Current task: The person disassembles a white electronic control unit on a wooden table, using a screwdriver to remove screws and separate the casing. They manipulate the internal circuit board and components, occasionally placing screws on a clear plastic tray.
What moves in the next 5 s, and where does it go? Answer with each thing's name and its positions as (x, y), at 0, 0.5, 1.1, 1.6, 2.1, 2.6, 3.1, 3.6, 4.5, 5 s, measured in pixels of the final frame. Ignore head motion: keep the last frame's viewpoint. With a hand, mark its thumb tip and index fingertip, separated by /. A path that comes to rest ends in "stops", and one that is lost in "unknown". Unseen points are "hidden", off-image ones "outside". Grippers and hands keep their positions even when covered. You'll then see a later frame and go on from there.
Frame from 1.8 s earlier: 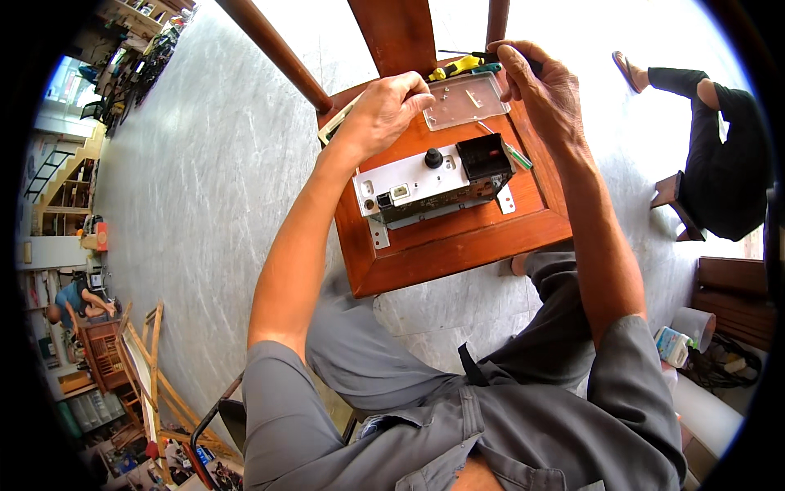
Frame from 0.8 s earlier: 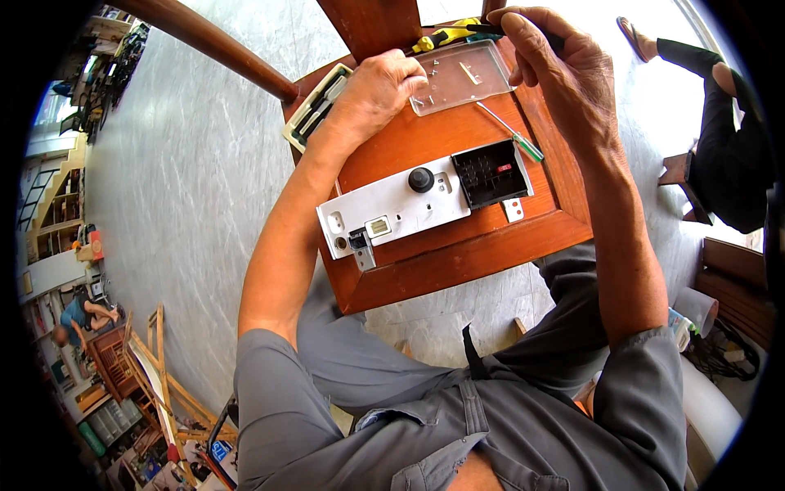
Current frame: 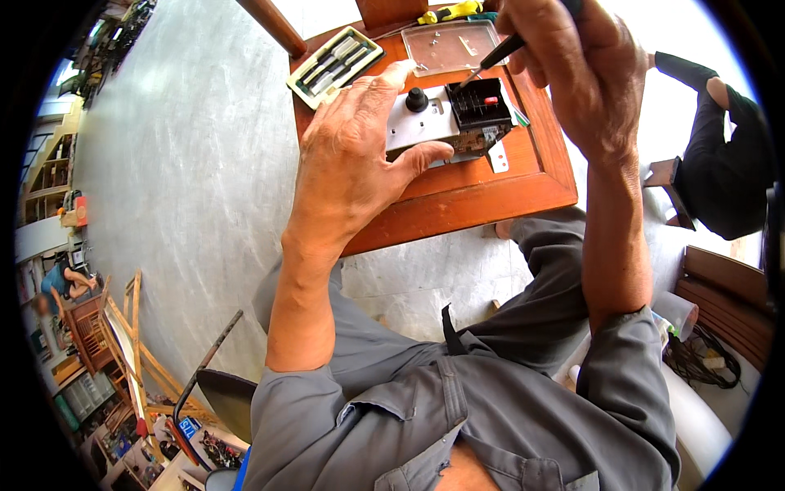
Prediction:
white metal control unit with green circuit board: (435, 126) (439, 127) (438, 127) (437, 128) (440, 142) stops
black screwdriver with dark green cap: (503, 50) (459, 75) (457, 76) (453, 80) (452, 78) (450, 69) (447, 60) (450, 62) (443, 65) (444, 73)
left hand: (448, 149)/(410, 69) (455, 145)/(410, 88) (457, 146)/(411, 88) (458, 150)/(409, 87) (450, 130)/(424, 81) (454, 77)/(470, 52) (454, 74)/(466, 62) (455, 80)/(466, 58) (461, 79)/(464, 60) (457, 77)/(465, 52)
right hand: outside/(509, 11) (443, 27)/(468, 39) (442, 23)/(465, 43) (435, 35)/(459, 47) (440, 39)/(458, 42) (429, 30)/(447, 30) (426, 29)/(436, 21) (430, 27)/(439, 24) (435, 37)/(437, 25) (431, 57)/(426, 31)

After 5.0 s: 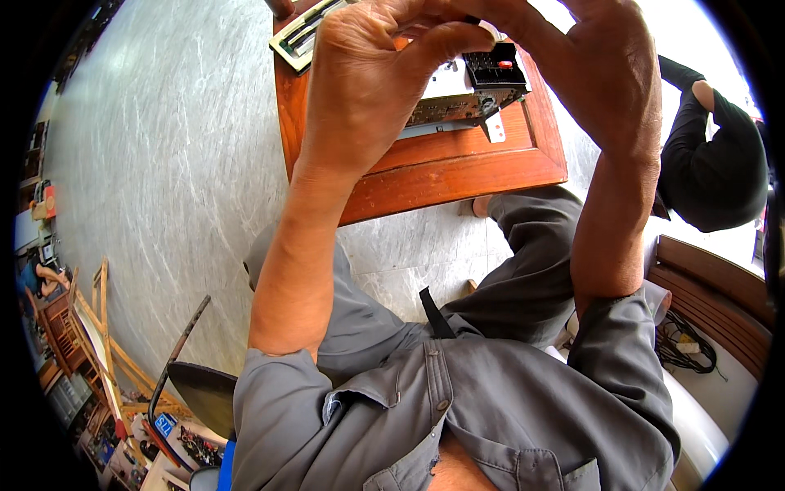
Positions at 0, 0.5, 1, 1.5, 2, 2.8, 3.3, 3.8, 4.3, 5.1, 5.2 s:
black screwdriver with dark green cap: (472, 20) (468, 24) (460, 26) (469, 17) (464, 18) (469, 32) (472, 40) (474, 38) (480, 41) (500, 22) (506, 21)
left hand: (476, 31)/(483, 10) (480, 35)/(489, 17) (479, 33)/(491, 15) (467, 32)/(479, 16) (475, 33)/(484, 13) (472, 45)/(489, 18) (453, 70)/(450, 46) (452, 66)/(445, 47) (453, 71)/(443, 55) (470, 83)/(454, 53) (467, 81)/(452, 61)
right hand: outside (452, 15)/outside (446, 6)/outside outside outside outside outside outside outside (469, 11)/outside (461, 10)/outside

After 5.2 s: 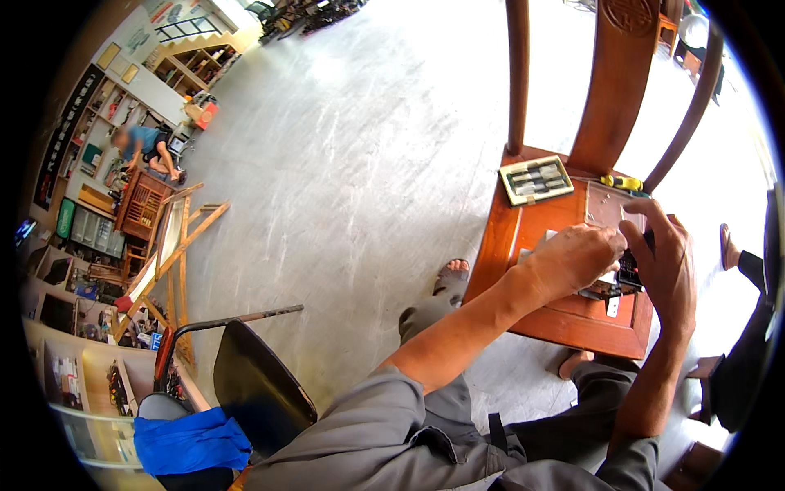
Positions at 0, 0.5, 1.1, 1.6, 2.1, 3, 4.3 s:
black screwdriver with dark green cap: (648, 238) (648, 236) (665, 214) (651, 210) (640, 209) (618, 206) (652, 213)
left hand: (613, 266)/(610, 249) (607, 258)/(607, 250) (602, 241)/(596, 242) (592, 230)/(589, 229) (585, 229)/(583, 225) (594, 182)/(588, 180) (581, 207)/(580, 203)
right hand: (630, 224)/(631, 209) (641, 223)/(635, 208) (669, 197)/(664, 190) (654, 198)/(650, 189) (619, 205)/(618, 204) (624, 212)/(618, 211) (660, 205)/(658, 202)

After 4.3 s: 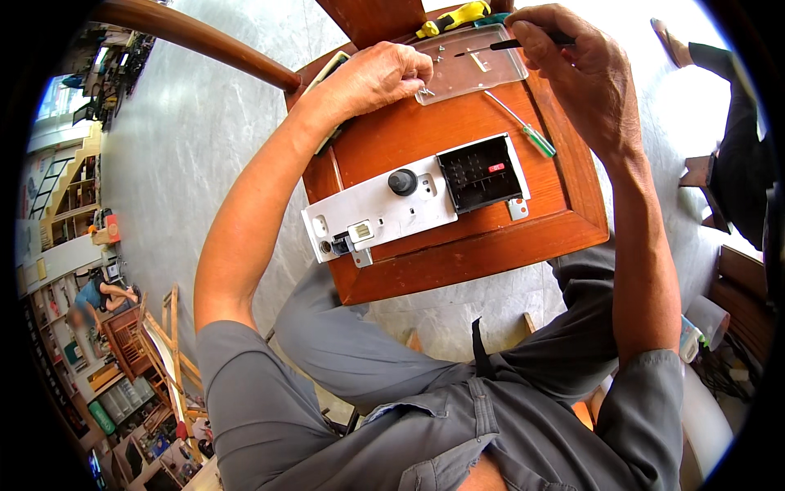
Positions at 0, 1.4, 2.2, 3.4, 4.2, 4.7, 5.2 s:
white metal control unit with green circuit board: (415, 200) (427, 160) (422, 138) (425, 140) (427, 149) (423, 147) (424, 157)
black screwdriver with dark green cap: (515, 43) (576, 81) (574, 127) (488, 269) (495, 268) (492, 319) (472, 251)
left hand: (420, 84)/(416, 78) (413, 232)/(370, 158) (405, 181)/(353, 126) (397, 196)/(361, 128) (406, 214)/(369, 146) (395, 215)/(362, 149) (324, 192)/(349, 151)
right hand: (522, 25)/(520, 21) (528, 33)/(521, 24) (559, 82)/(536, 67) (509, 135)/(526, 118) (499, 141)/(513, 126) (493, 229)/(477, 203) (518, 147)/(518, 120)

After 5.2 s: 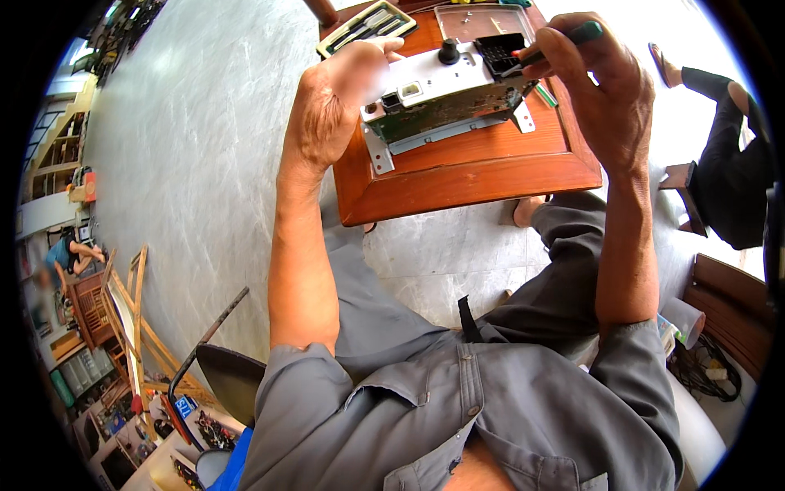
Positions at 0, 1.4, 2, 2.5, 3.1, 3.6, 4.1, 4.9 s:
white metal control unit with green circuit board: (442, 96) (442, 79) (437, 81) (455, 83) (453, 71) (460, 77) (467, 80) (467, 82)
black screwdriver with dark green cap: (540, 52) (587, 73) (534, 125) stops
screwdriver with translucent green handle: (545, 95) (545, 95) (545, 95) (549, 83) (570, 77) (615, 66) (580, 66) (542, 66)
left hand: (383, 56)/(399, 48) (390, 87)/(368, 48) (386, 102)/(368, 47) (451, 98)/(421, 31) (460, 57)/(409, 16) (466, 68)/(412, 23) (476, 60)/(419, 21) (481, 82)/(424, 26)
right hand: (547, 46)/(545, 35) (587, 52)/(583, 59) (521, 88)/(534, 91) (538, 84)/(546, 78) (620, 42)/(615, 38) (593, 42)/(594, 33) (559, 48)/(571, 33) (522, 54)/(538, 34)

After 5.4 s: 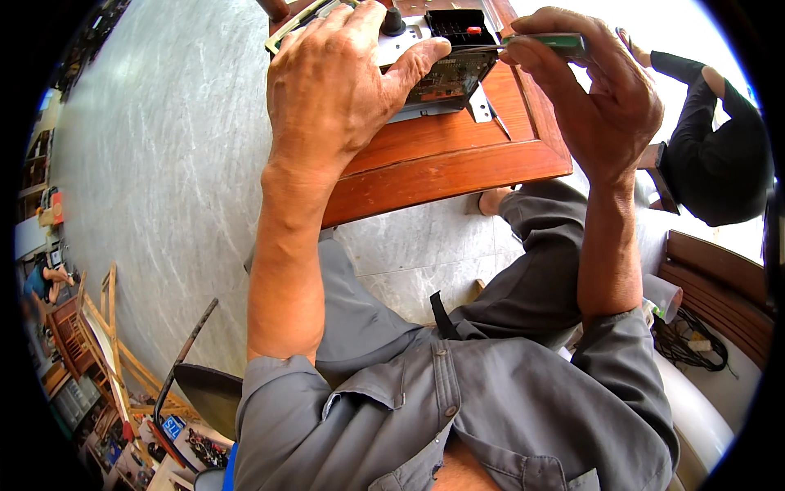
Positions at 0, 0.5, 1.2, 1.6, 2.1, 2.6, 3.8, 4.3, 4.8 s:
white metal control unit with green circuit board: (432, 69) (436, 69) (443, 70) (441, 71) (441, 73) (428, 74) (377, 95) (363, 103) (379, 118)
screwdriver with translucent green handle: (534, 43) (535, 98) (521, 27) (551, 48) (513, 36) (533, 53) (597, 90) (599, 133) (626, 162)
left hand: (448, 42)/(372, 33) (449, 51)/(387, 26) (461, 63)/(383, 29) (457, 59)/(384, 31) (460, 62)/(385, 32) (458, 24)/(384, 21) (369, 41)/(322, 67) (332, 57)/(312, 99) (344, 81)/(319, 125)
right hand: (509, 45)/(528, 27) (480, 103)/(488, 81) outside/(514, 5) (495, 55)/(508, 37) outside/(517, 11) outside/(537, 15) (500, 46)/(501, 61) (514, 29)/(509, 55) (508, 40)/(510, 67)

